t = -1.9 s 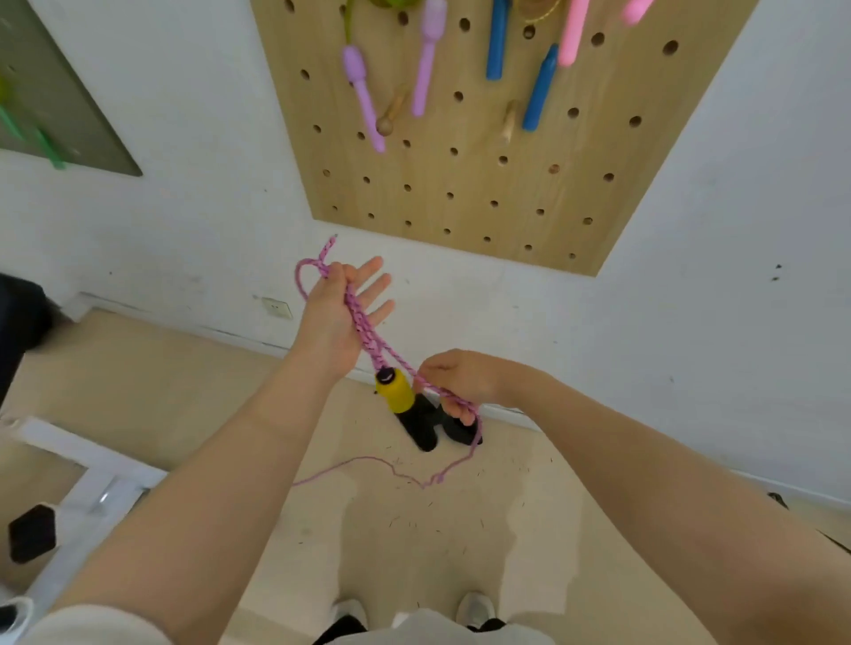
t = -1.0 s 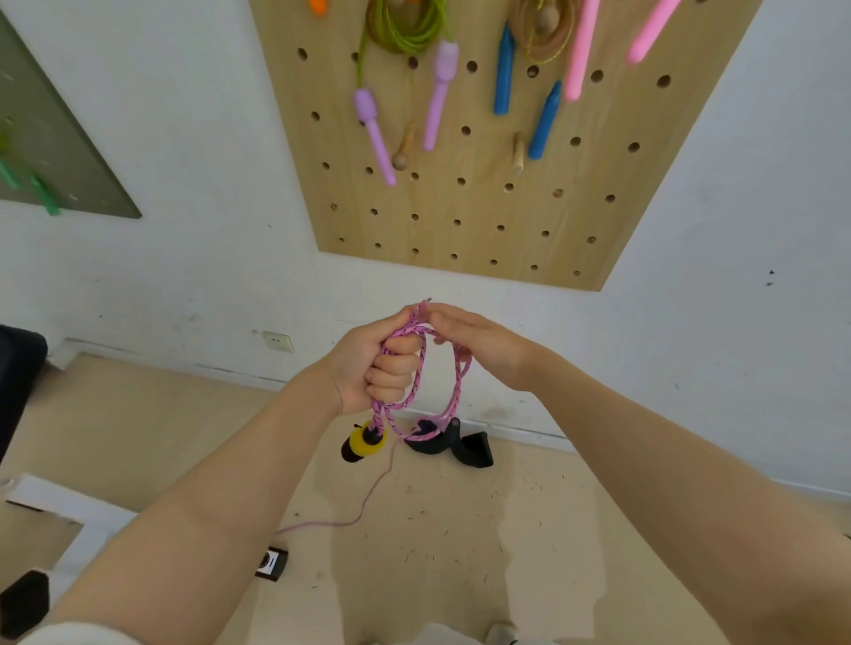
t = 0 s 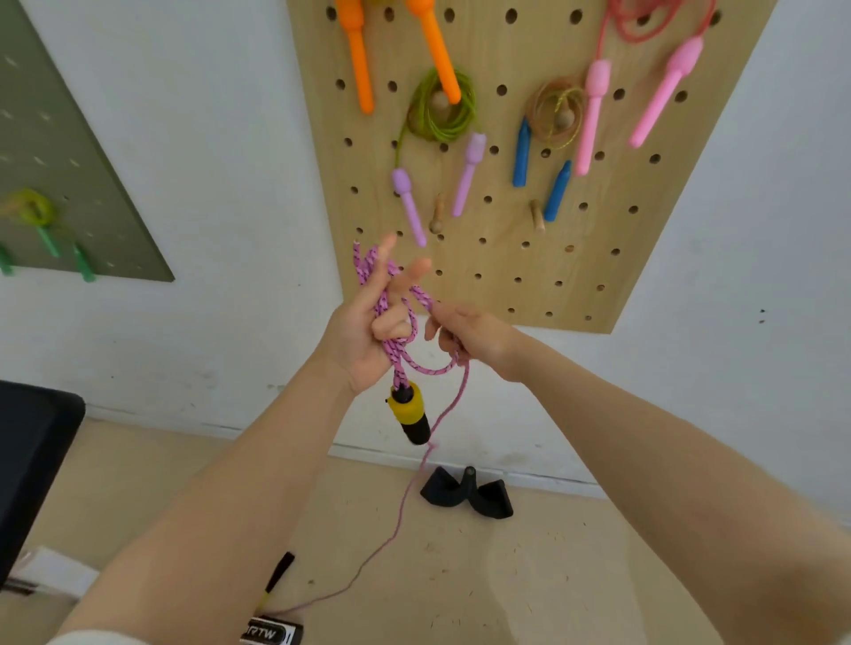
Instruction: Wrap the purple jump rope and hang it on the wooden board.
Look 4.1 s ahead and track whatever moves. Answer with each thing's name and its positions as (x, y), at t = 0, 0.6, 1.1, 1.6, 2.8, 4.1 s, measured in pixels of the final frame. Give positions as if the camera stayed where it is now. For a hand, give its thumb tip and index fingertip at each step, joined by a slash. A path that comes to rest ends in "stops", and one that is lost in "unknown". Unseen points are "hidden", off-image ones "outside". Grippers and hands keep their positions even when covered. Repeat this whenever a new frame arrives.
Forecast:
purple jump rope with black and yellow handles: (396, 343) (389, 372) (540, 400) (559, 436) (410, 458) (307, 470)
left hand: (384, 262)/(402, 233) (403, 331)/(417, 317) (538, 339)/(542, 376) (513, 373)/(555, 397) (393, 384)/(420, 448) (275, 381)/(271, 442)
right hand: (429, 304)/(430, 340) (441, 330)/(441, 341) (595, 345)/(636, 361) (644, 409)/(630, 441) (407, 401)/(404, 414) (285, 412)/(266, 416)

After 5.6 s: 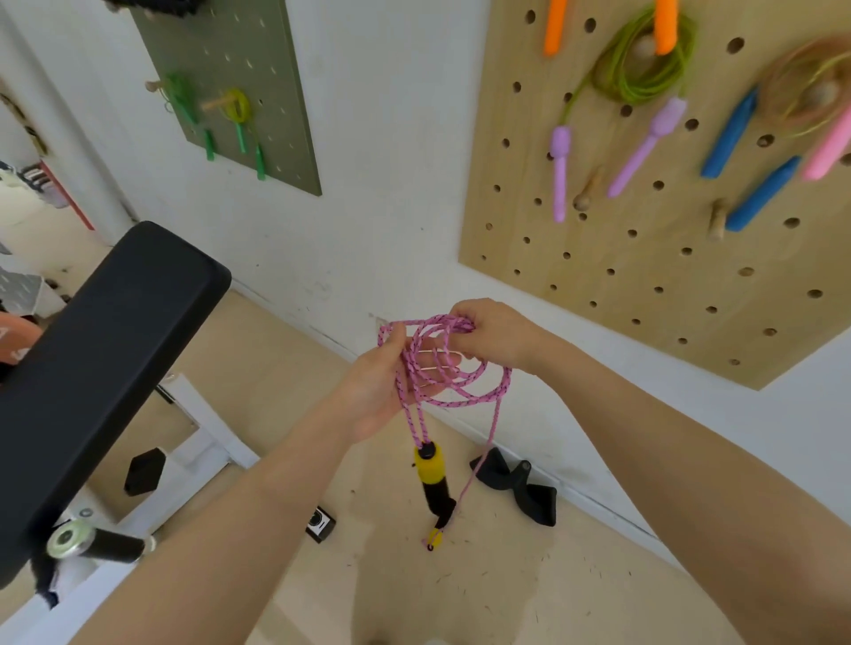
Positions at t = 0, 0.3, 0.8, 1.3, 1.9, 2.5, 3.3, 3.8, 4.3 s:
purple jump rope with black and yellow handles: (441, 366) (444, 366) (437, 347) (427, 354) (405, 322) (390, 331) (383, 379) (361, 371) (370, 355)
left hand: (406, 326)/(451, 348) (410, 349)/(442, 362) (451, 320)/(442, 341) (418, 330)/(435, 334) (370, 271)/(379, 315) (391, 258)/(416, 253) (393, 342)/(354, 358) (336, 312)/(380, 344) (379, 288)/(355, 346)
right hand: (439, 340)/(457, 346) (437, 332)/(461, 339) (430, 321)/(422, 317) (435, 337)/(433, 338) (427, 327)/(420, 326) (402, 376)/(381, 377) (368, 344)/(374, 342) (382, 367)/(350, 339) (391, 348)/(358, 320)

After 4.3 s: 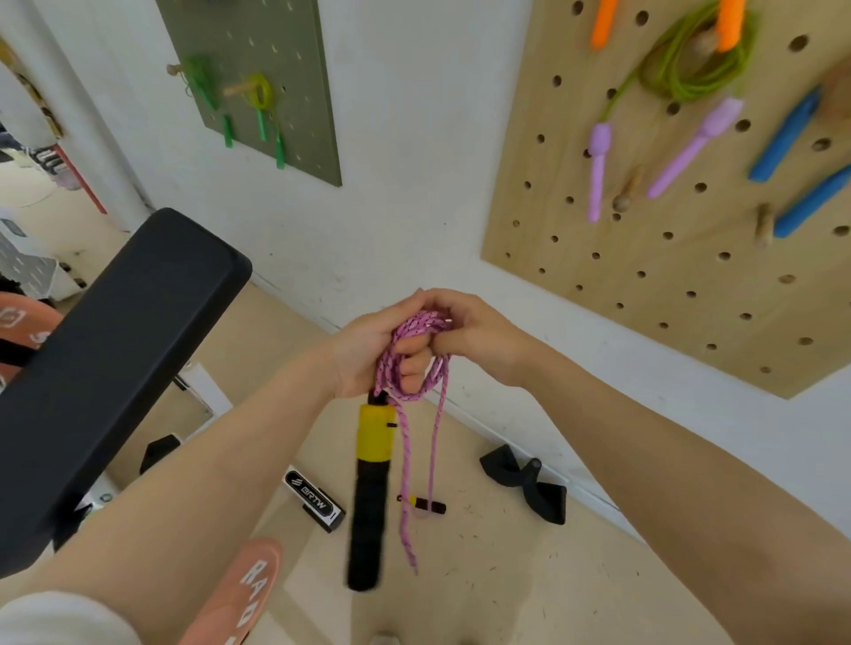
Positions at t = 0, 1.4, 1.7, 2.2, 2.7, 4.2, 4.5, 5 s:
purple jump rope with black and yellow handles: (412, 356) (396, 348) (431, 371) (350, 364) (405, 354) (459, 374) (501, 376) (427, 327)
left hand: (425, 289)/(402, 347) (413, 324)/(420, 328) (410, 295)/(422, 349) (317, 314)/(332, 326) (388, 280)/(393, 333) (458, 316)/(453, 339) (493, 309)/(505, 366) (410, 280)/(402, 316)
right hand: (431, 349)/(400, 320) (402, 374)/(414, 386) (408, 314)/(440, 300) (399, 423)/(391, 398) (397, 286)/(419, 313) (485, 405)/(515, 404) (486, 297)/(504, 310) (455, 353)/(449, 370)

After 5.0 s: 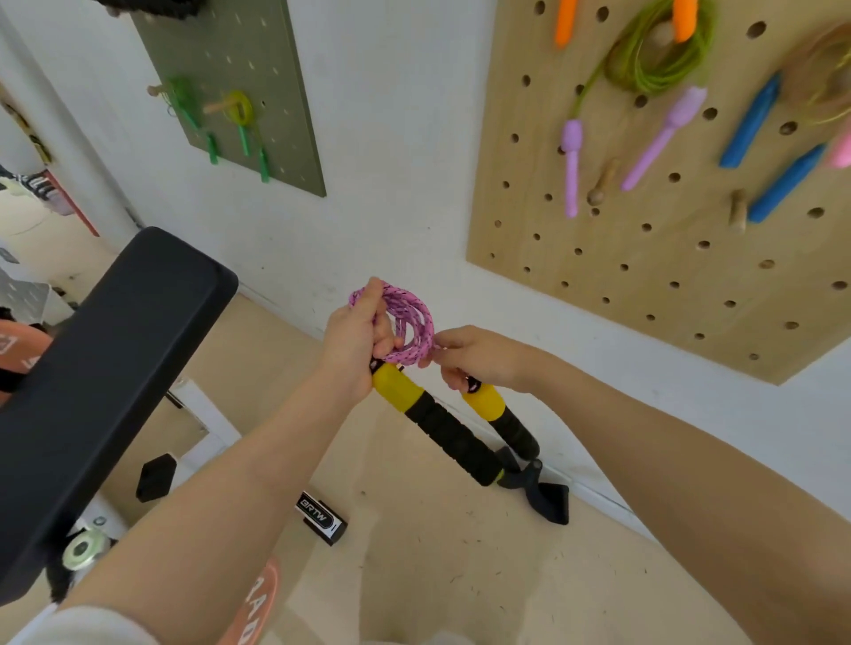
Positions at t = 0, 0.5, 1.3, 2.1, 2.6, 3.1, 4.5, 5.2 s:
purple jump rope with black and yellow handles: (402, 330) (426, 335) (450, 341) (437, 382) (446, 386) (430, 381) (515, 276) (514, 275)
left hand: (383, 284)/(375, 320) (417, 294)/(403, 329) (447, 332)/(454, 344) (445, 366)/(422, 388) (442, 353)/(446, 386) (430, 354)/(427, 377) (511, 241)/(527, 244) (511, 241)/(530, 249)
right hand: (433, 355)/(427, 373) (442, 285)/(440, 301) (459, 329)/(478, 329) (512, 267)/(509, 265) (449, 352)/(466, 347) (465, 342)/(471, 317) (537, 249)/(508, 221) (554, 226)/(484, 243)

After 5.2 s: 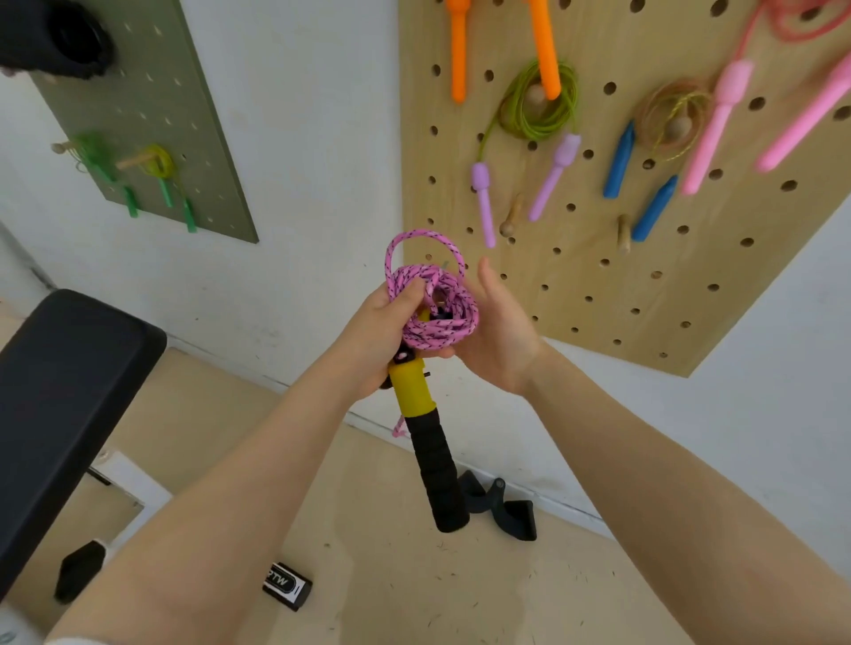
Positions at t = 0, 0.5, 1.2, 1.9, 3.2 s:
purple jump rope with black and yellow handles: (433, 309) (433, 315) (463, 273) (434, 202) outside
left hand: (426, 279)/(445, 284) (419, 292)/(422, 314) (461, 251)/(466, 270) (432, 152)/(431, 186) outside
right hand: (462, 262)/(404, 282) (505, 305)/(472, 367) (456, 252)/(454, 231) (449, 159)/(432, 160) outside

